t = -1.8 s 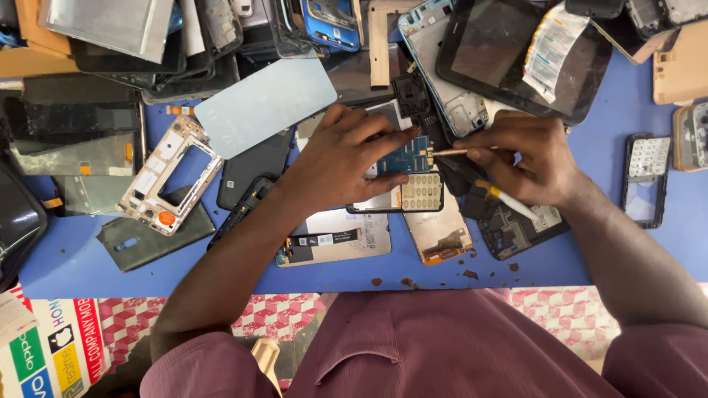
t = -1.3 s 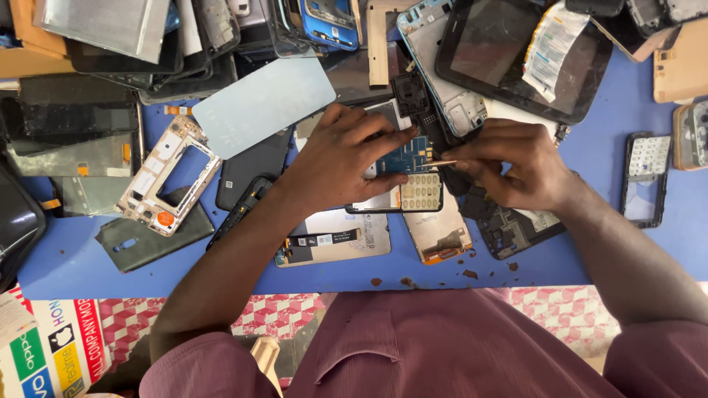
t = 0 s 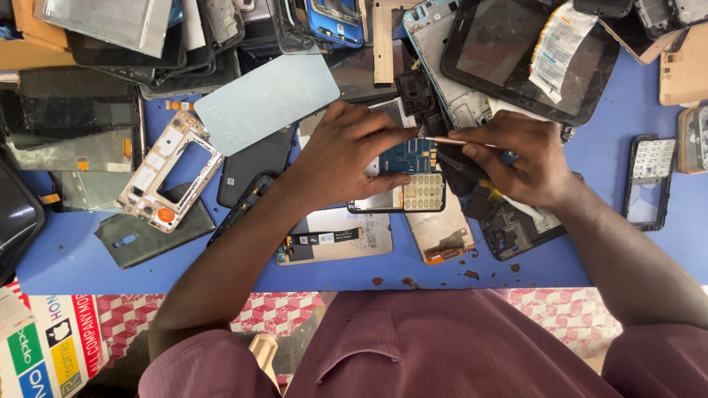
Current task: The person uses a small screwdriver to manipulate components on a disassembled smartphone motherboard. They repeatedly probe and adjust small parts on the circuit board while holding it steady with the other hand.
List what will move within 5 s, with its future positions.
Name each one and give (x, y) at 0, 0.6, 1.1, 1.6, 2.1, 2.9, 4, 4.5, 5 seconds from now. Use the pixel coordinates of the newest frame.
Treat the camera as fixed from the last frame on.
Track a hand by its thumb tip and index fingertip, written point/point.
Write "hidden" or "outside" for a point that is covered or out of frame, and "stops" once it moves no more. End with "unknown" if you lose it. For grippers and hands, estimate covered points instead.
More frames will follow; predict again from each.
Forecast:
small gold screwdriver: (465, 143) (455, 147) (455, 149) (465, 150) (466, 151) (461, 146) (461, 146) (432, 171) (427, 171)
right hand: (464, 151)/(453, 136) (456, 157)/(444, 145) (455, 157)/(447, 147) (463, 156)/(453, 142) (464, 153)/(455, 141) (461, 155)/(453, 143) (460, 151)/(451, 137) (440, 178)/(429, 167) (436, 175)/(414, 166)

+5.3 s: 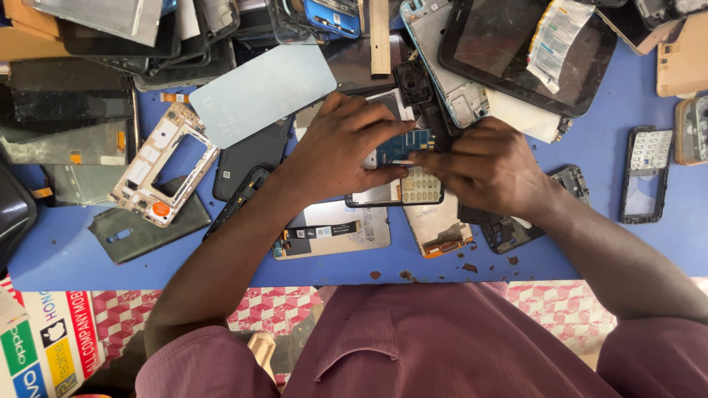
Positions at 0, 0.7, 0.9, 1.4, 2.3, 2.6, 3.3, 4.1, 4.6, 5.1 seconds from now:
small gold screwdriver: (429, 165) (424, 162) (426, 160) (460, 146) (467, 152) (478, 150) (476, 145) (472, 141) (464, 150) (463, 144)
right hand: (434, 171)/(413, 160) (431, 167)/(413, 157) (429, 169)/(413, 156) (457, 156)/(446, 148) (466, 154)/(462, 149) (476, 145)/(469, 143) (481, 138)/(471, 137) (476, 136)/(468, 135) (464, 145)/(458, 142) (465, 141)/(460, 137)

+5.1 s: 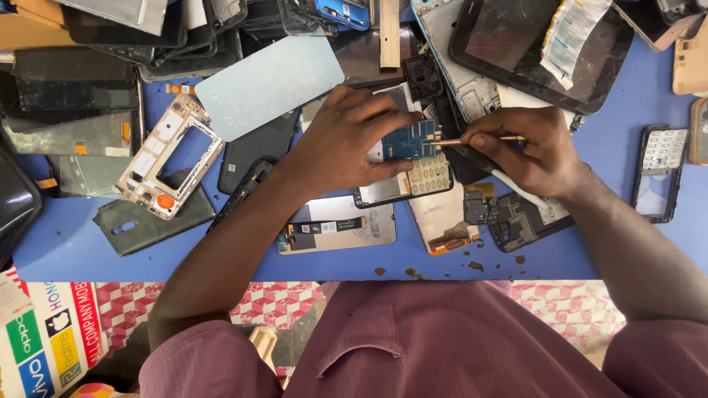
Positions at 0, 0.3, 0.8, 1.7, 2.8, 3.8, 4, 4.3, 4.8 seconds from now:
blue phone circuit board: (408, 142) (409, 141) (410, 144) (410, 161) (414, 169) (410, 172) stops
small gold screwdriver: (473, 140) (471, 140) (471, 129) (530, 121) (479, 147) (453, 150) stops
left hand: (409, 170)/(413, 124) (410, 170)/(413, 124) (409, 171)/(413, 123) (409, 190)/(414, 156) (414, 196)/(409, 147) (414, 195)/(406, 152) stops
right hand: (475, 137)/(471, 133) (479, 136)/(470, 131) (470, 136)/(465, 127) (528, 128)/(532, 124) (483, 153)/(479, 145) (445, 167)/(464, 137) (448, 164)/(468, 126) (450, 165)/(471, 128) (448, 162)/(474, 129)

